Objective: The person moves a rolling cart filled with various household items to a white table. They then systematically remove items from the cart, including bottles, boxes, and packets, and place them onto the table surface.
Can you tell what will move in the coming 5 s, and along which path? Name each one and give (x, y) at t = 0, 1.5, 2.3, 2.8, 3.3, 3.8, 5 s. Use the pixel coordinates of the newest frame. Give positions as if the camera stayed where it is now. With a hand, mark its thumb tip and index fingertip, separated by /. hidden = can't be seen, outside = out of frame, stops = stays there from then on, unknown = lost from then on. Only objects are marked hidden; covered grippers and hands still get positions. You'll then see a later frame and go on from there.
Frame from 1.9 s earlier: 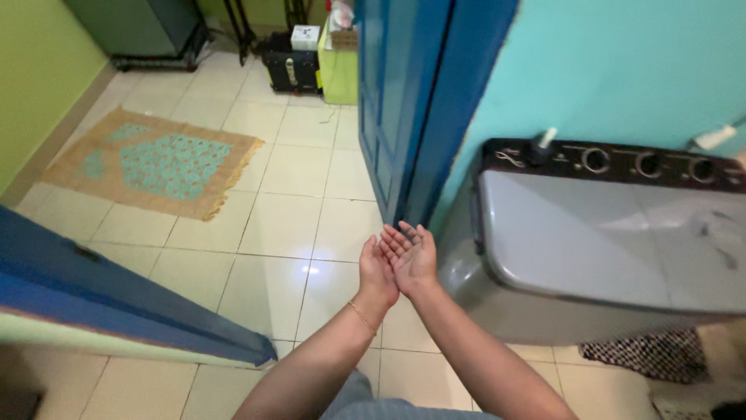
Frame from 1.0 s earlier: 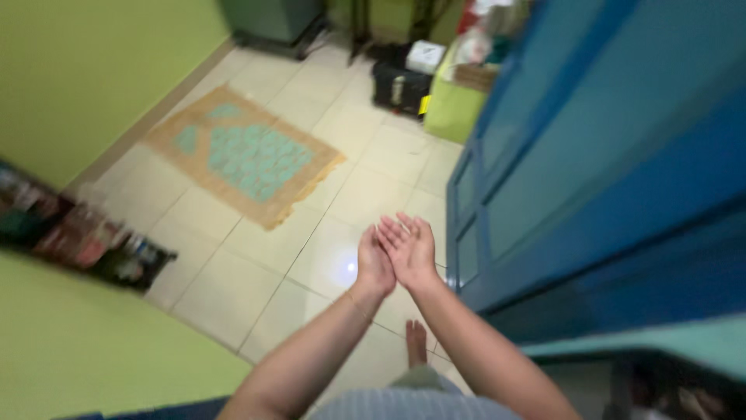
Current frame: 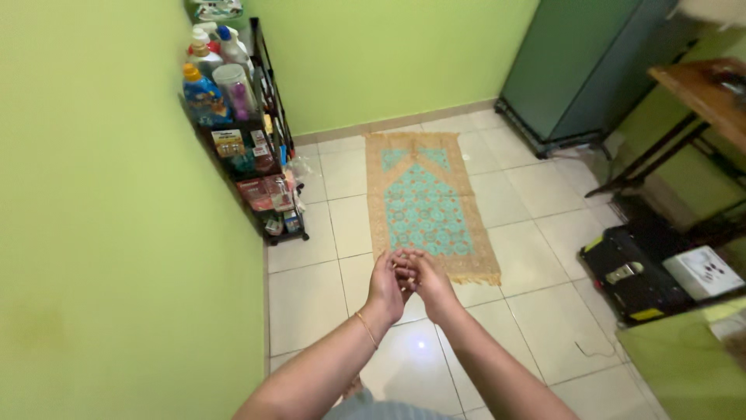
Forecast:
black tiered rolling cart: (247, 157) (247, 157) (315, 219) (346, 231) (361, 235) (406, 299) outside
white and yellow trigger spray bottle: hidden (187, 82) (253, 160) (305, 177) (326, 180) (356, 243) outside
clear bottle with blue cap: (233, 52) (233, 52) (292, 137) (352, 165) (372, 184) (432, 259) outside
left hand: (386, 250)/(407, 253) (268, 224)/(260, 230) (320, 293)/(321, 294) (364, 315)/(356, 330) (385, 321)/(375, 334) (449, 368)/(441, 382) outside
right hand: (415, 256)/(406, 252) (304, 178)/(288, 171) (291, 175)/(282, 165) (306, 172)/(295, 177) (328, 177)/(313, 180) (344, 235)/(332, 241) outside

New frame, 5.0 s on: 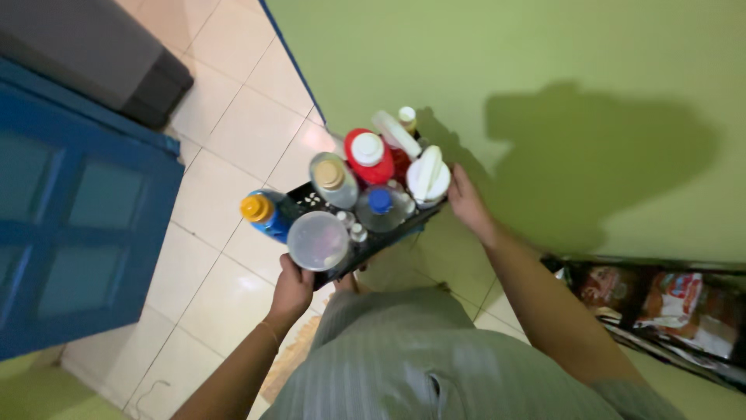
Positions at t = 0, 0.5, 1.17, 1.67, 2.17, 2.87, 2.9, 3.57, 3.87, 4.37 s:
black tiered rolling cart: (364, 222) (335, 182) (320, 166) (324, 159) (305, 157) (303, 145) (305, 148) (313, 231) (279, 218) (225, 161)
pink and green box: hidden hidden (379, 100) (379, 100) (379, 100) (407, 173) (404, 177) (391, 147) (339, 73) (241, 40)
white and yellow trigger spray bottle: (428, 178) (370, 96) (337, 72) (341, 65) hidden hidden hidden (279, 179) (234, 169) (200, 91)
small yellow bottle with white cap: (408, 120) (333, 67) (294, 57) (293, 47) hidden hidden hidden hidden hidden hidden
clear bottle with blue cap: (381, 208) (337, 143) (329, 120) (328, 110) (285, 87) (278, 145) (277, 148) (270, 208) (230, 202) (190, 139)
left hand: (309, 263)/(295, 258) (300, 233)/(290, 241) (316, 224)/(297, 229) (313, 219)/(300, 225) (264, 225)/(239, 211) (293, 243)/(271, 252) (294, 245)/(272, 254) (278, 270)/(251, 272) (249, 271)/(226, 271) (189, 229)/(174, 225)
right hand: (449, 182)/(444, 167) (391, 106)/(385, 103) (362, 86)/(355, 76) (374, 73)/(367, 71) (470, 240)/(475, 229) (492, 240)/(498, 227) (490, 240)/(495, 226) (398, 178)/(428, 148) (339, 113)/(367, 77) (272, 78)/(291, 41)

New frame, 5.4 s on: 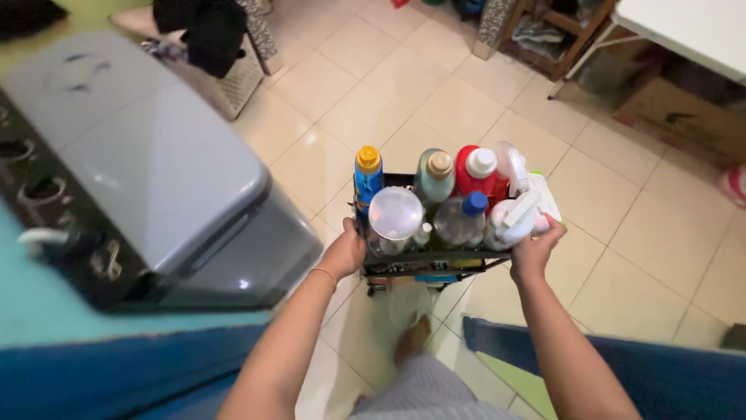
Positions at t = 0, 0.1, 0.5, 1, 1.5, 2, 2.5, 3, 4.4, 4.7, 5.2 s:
black tiered rolling cart: (434, 233) (448, 218) (483, 186) (542, 162) (628, 148) (706, 130) outside outside outside outside outside
pink and green box: (541, 201) (563, 175) (617, 130) (700, 114) outside outside outside outside outside outside outside
white and yellow trigger spray bottle: (511, 222) (528, 200) (569, 169) (630, 161) (732, 150) outside outside outside outside outside outside
clear bottle with blue cap: (462, 218) (480, 196) (528, 144) (613, 91) (740, 70) outside outside outside (661, 78) hidden hidden
left hand: (359, 236)/(349, 225) (376, 214)/(368, 203) (421, 151)/(417, 141) (510, 96)/(509, 87) (605, 74)/(608, 67) (690, 59)/(689, 51) outside outside outside/(745, 74) (702, 129)/(681, 150) outside
right hand: (517, 218)/(545, 213) (533, 206)/(562, 202) (575, 179)/(604, 179) (638, 178)/(669, 184) (732, 174)/outside outside outside outside outside outside outside

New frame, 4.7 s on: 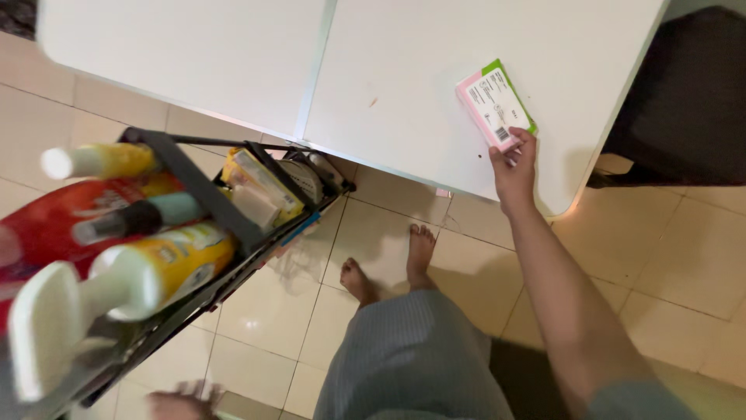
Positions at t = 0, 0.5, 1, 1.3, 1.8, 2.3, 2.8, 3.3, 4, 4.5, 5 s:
pink and green box: (497, 106) (500, 148) stops
small pink packet: (443, 192) hidden hidden hidden (387, 242) (442, 170) (442, 205) stops
white and yellow trigger spray bottle: (146, 278) (146, 278) (146, 278) (146, 278) (146, 278) (146, 278) (146, 278) (260, 230) (226, 356) (367, 135) (363, 110)
left hand: (161, 387)/(185, 382) (382, 313)/(377, 318) (365, 275)/(359, 282) (380, 271)/(373, 277) (401, 281)/(394, 272) (426, 382)/(416, 358) outside outside outside outside outside
right hand: (491, 150)/(512, 130) (422, 229)/(430, 214) (410, 202)/(415, 197) (417, 214)/(421, 213) (412, 247)/(413, 245) (458, 182)/(464, 175) (257, 333)/(259, 280) outside unknown

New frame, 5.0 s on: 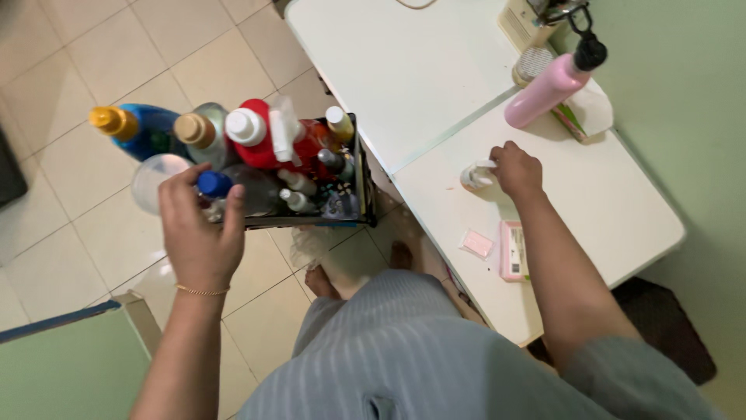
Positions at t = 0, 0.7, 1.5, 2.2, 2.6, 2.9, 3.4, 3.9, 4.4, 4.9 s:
small teal spray bottle with black cap: (336, 162) (336, 162) (485, 180) (488, 198) stops
small yellow bottle with white cap: (340, 124) (340, 124) (340, 124) (340, 124) (340, 124) (340, 124) (319, 137) (468, 183) (486, 212) (489, 212)
clear bottle with blue cap: (239, 190) (228, 211) (232, 206) (233, 203) (238, 203) (239, 204) (228, 205) (241, 205) (241, 199) (214, 201)
left hand: (240, 187)/(208, 166) (227, 203)/(211, 179) (228, 197)/(215, 181) (219, 191)/(217, 183) (226, 182)/(219, 179) (232, 188)/(231, 181) (213, 195)/(224, 181) (219, 189)/(231, 176) (221, 181)/(220, 168) (215, 193)/(183, 175)
right hand: (492, 171)/(495, 164) (343, 183)/(349, 152) (487, 180)/(502, 165) (488, 202)/(498, 194) (493, 195)/(513, 179) (430, 155)/(444, 130) (309, 146)/(310, 125) (455, 184)/(465, 168) (479, 215)/(489, 204) (482, 215)/(498, 208)

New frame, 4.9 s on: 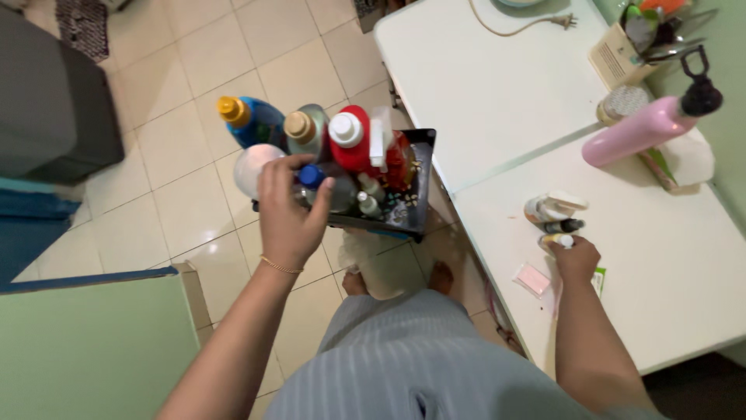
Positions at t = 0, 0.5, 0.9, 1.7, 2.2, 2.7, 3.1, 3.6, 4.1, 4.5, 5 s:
black tiered rolling cart: (356, 192) (356, 192) (356, 192) (356, 192) (352, 197) (351, 181) (350, 164) stops
clear bottle with blue cap: (326, 187) (316, 204) (334, 256) (545, 244) (540, 235) (537, 238) stops
small white spray bottle: (368, 204) (368, 204) (368, 204) (368, 204) (368, 204) (368, 204) (368, 204) (377, 155) (444, 182) (510, 268) (508, 268)
left hand: (330, 180)/(308, 160) (323, 203)/(300, 181) (356, 273)/(326, 223) (522, 264)/(529, 232) (435, 241)/(444, 232) (438, 211)/(434, 214) (441, 175)/(439, 179) (384, 236)/(393, 223) (322, 188)/(320, 162) (307, 177)/(308, 164) (308, 175)/(304, 166)
right hand: (550, 244)/(568, 239) (501, 196)/(519, 172) (341, 288)/(338, 214) (536, 242)/(556, 226) (538, 235)/(558, 223) (538, 250)/(580, 231) (529, 214)/(577, 191) (363, 162)/(376, 140) (448, 180)/(460, 176) (508, 265)/(520, 265) (506, 269)/(515, 267)

